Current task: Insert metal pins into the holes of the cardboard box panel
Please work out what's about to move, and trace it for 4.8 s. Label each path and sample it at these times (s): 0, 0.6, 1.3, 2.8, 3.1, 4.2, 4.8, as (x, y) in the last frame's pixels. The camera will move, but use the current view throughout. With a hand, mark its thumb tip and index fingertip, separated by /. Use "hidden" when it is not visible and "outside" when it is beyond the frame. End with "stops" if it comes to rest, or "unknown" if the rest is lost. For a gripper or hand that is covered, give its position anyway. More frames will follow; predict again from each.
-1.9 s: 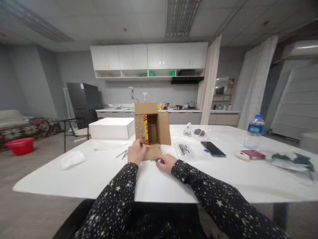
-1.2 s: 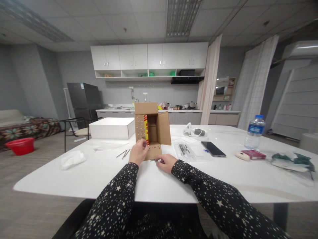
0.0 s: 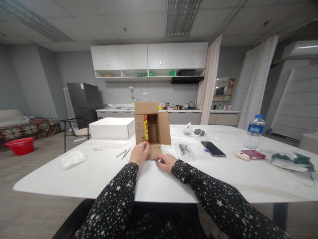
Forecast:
thin metal pin: hidden hidden hidden (153, 153) (153, 150) (148, 147) (147, 146)
left hand: (149, 144)/(150, 147) (147, 148)/(148, 146) (154, 157)/(155, 158) (153, 154)/(153, 155) (151, 150)/(151, 150) (147, 146)/(146, 147) (145, 146)/(145, 146)

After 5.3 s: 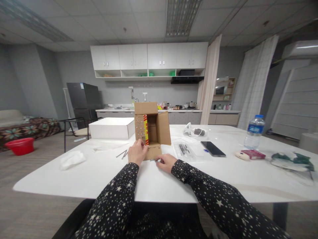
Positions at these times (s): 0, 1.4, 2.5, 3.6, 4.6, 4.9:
left hand: (145, 145)/(144, 146) (150, 145)/(152, 146) (150, 149)/(149, 150) (151, 154)/(153, 154) (154, 159)/(154, 160) (154, 160)/(153, 159)

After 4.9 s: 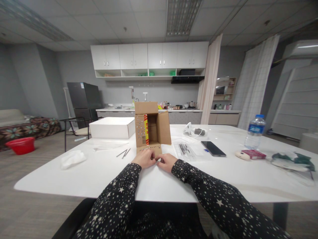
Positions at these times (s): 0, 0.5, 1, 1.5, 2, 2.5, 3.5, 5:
left hand: (154, 159)/(153, 159) (155, 160)/(154, 161) (156, 161)/(153, 161) (156, 160)/(153, 161) (156, 156)/(154, 158) (154, 159)/(155, 159) (151, 160)/(151, 161) (152, 153)/(152, 152)

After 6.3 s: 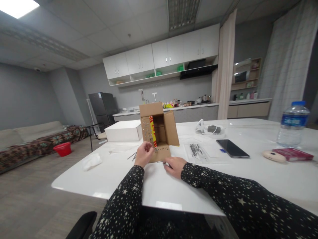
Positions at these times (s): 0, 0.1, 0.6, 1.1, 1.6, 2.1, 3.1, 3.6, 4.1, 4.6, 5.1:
thin metal pin: (155, 148) (155, 148) (156, 149) (157, 148) (159, 149) (159, 149) (159, 150) (159, 151) (160, 154) hidden hidden
left hand: (153, 147)/(152, 147) (153, 147)/(152, 147) (154, 149)/(154, 147) (156, 149)/(157, 149) (157, 150)/(158, 148) (158, 150)/(158, 148) (158, 153)/(160, 150) (158, 153)/(160, 148) (159, 155)/(161, 150) (161, 162)/(161, 163) (161, 161)/(162, 163)

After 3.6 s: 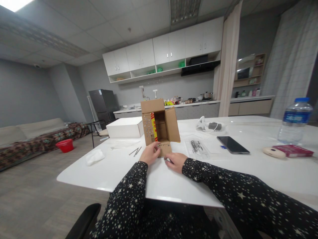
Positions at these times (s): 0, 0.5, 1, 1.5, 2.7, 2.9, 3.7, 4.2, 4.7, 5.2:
left hand: (160, 149)/(161, 144) (161, 151)/(162, 146) (163, 158)/(163, 159) (162, 157)/(163, 159) (161, 146)/(163, 146) stops

